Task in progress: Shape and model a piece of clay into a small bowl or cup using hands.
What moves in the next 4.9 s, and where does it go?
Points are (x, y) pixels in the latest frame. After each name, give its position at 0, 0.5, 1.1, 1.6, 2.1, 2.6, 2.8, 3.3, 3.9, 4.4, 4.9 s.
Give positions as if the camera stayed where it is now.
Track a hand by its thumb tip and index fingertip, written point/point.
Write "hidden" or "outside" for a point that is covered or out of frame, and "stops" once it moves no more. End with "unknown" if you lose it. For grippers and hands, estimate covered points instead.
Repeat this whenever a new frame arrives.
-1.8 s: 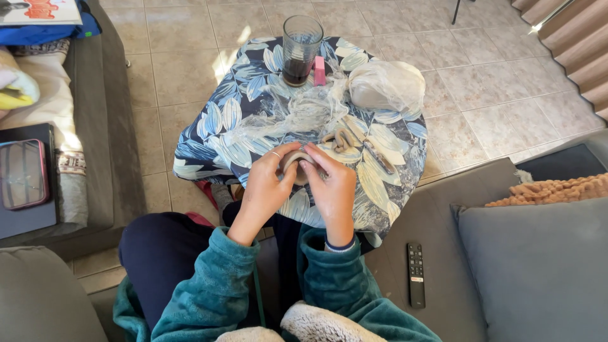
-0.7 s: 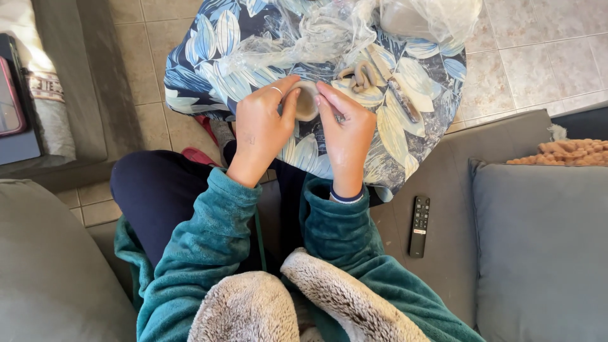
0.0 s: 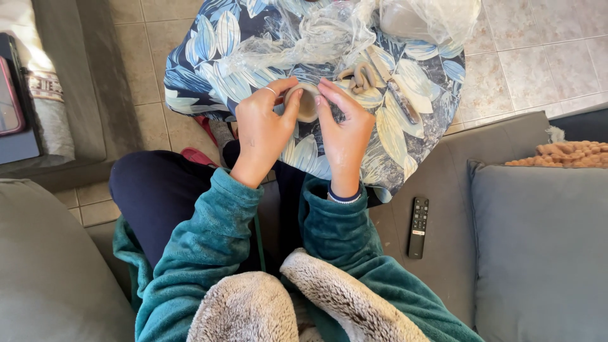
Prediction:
small clay cup: (304, 102) (306, 98) (310, 106) (312, 85) (313, 87) (319, 88) (320, 86) (317, 85) (327, 101) (315, 103) (310, 125)
left hand: (298, 90)/(292, 79) (321, 129)/(286, 46) (325, 121)/(299, 48) (300, 108)/(300, 65) (315, 111)/(300, 69) (315, 112)/(306, 69) (316, 112)/(306, 66) (313, 111)/(307, 64) (325, 130)/(308, 57) (332, 124)/(296, 55) (337, 136)/(278, 73)
right hand: (320, 99)/(322, 86) (322, 99)/(327, 68) (320, 99)/(332, 75) (296, 108)/(291, 81) (303, 113)/(318, 94) (319, 104)/(319, 101) (316, 103)/(325, 96) (324, 108)/(327, 82) (340, 96)/(338, 91) (347, 102)/(341, 83) (305, 151)/(334, 90)

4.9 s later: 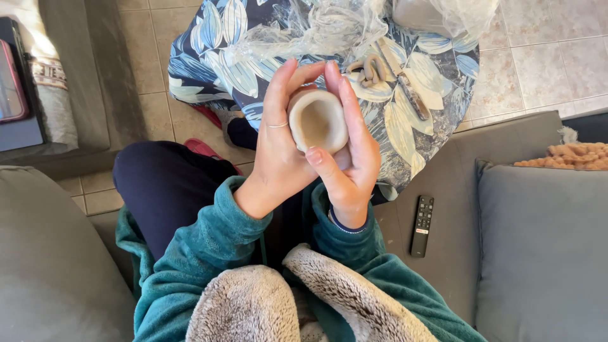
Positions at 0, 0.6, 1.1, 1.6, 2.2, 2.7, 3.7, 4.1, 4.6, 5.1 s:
small clay cup: (318, 122) (322, 141) (325, 165) (332, 175) (296, 110) (268, 134) (253, 130) (269, 115) (320, 114) (317, 120)
left hand: (345, 133)/(287, 67) (350, 155)/(327, 105) (353, 166)/(338, 131) (350, 196)/(352, 149) (242, 88)/(307, 79) (198, 107)/(274, 117) (179, 116)/(251, 108) (201, 105)/(258, 81) (328, 121)/(319, 86) (312, 124)/(302, 73)
right hand: (313, 148)/(344, 86) (365, 168)/(370, 89) (353, 161)/(339, 111) (378, 137)/(352, 141) (334, 128)/(333, 83) (269, 160)/(290, 121) (261, 159)/(277, 152) (292, 134)/(297, 123) (374, 113)/(328, 69) (349, 105)/(326, 72)

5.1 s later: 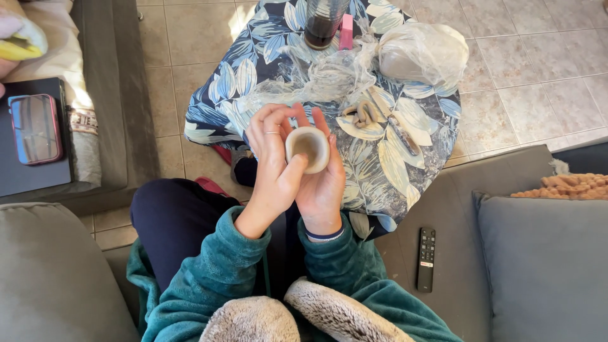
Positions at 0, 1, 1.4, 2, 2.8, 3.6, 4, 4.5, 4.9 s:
small clay cup: (308, 150) (347, 142) (358, 154) (344, 156) (331, 156) (335, 156) (325, 153) (323, 148) (306, 116)
left hand: (302, 154)/(292, 111) (338, 172)/(336, 127) (342, 172)/(348, 160) (345, 186)/(347, 143) (330, 181)/(325, 135) (306, 175)/(291, 124) (327, 191)/(302, 108) (302, 202)/(299, 116) (316, 145)/(294, 94)
right hand: (336, 136)/(315, 109) (374, 132)/(360, 116) (381, 135)/(374, 128) (354, 134)/(335, 125) (347, 146)/(315, 143) (350, 133)/(317, 142) (359, 138)/(329, 130) (344, 124)/(309, 137) (347, 125)/(324, 100)

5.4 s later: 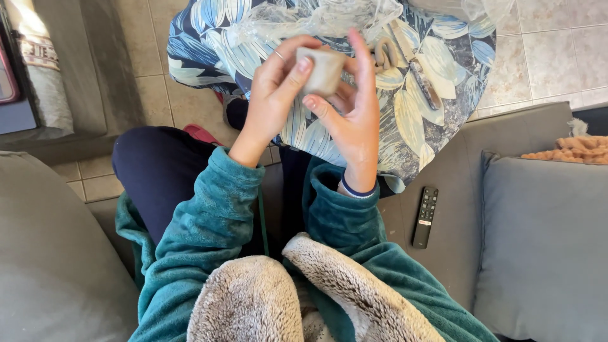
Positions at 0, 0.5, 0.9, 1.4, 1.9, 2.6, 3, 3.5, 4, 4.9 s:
small clay cup: (320, 72) (319, 95) (314, 88) (314, 87) (316, 87) (316, 87) (316, 87) hidden hidden hidden
rolled clay coil: (386, 54) (386, 54) (386, 54) (386, 54) (386, 54) (370, 56) (382, 66) (390, 72) (388, 87) (414, 98)
left hand: (308, 63)/(316, 45) (310, 110)/(304, 93) (305, 92)/(309, 55) (304, 87)/(309, 59) (303, 75)/(311, 64) (259, 39)/(251, 6) (257, 38)/(258, 16) (375, 93)/(381, 43) (387, 99)/(390, 71) (387, 72)/(401, 63)
right hand: (304, 101)/(352, 36) (317, 119)/(325, 71) (325, 90)/(332, 67) (354, 77)/(371, 42) (381, 68)/(393, 49) (371, 77)/(388, 46) (397, 66)/(401, 59) (414, 74)/(437, 66) (394, 100)/(400, 87) (443, 102)/(452, 91)

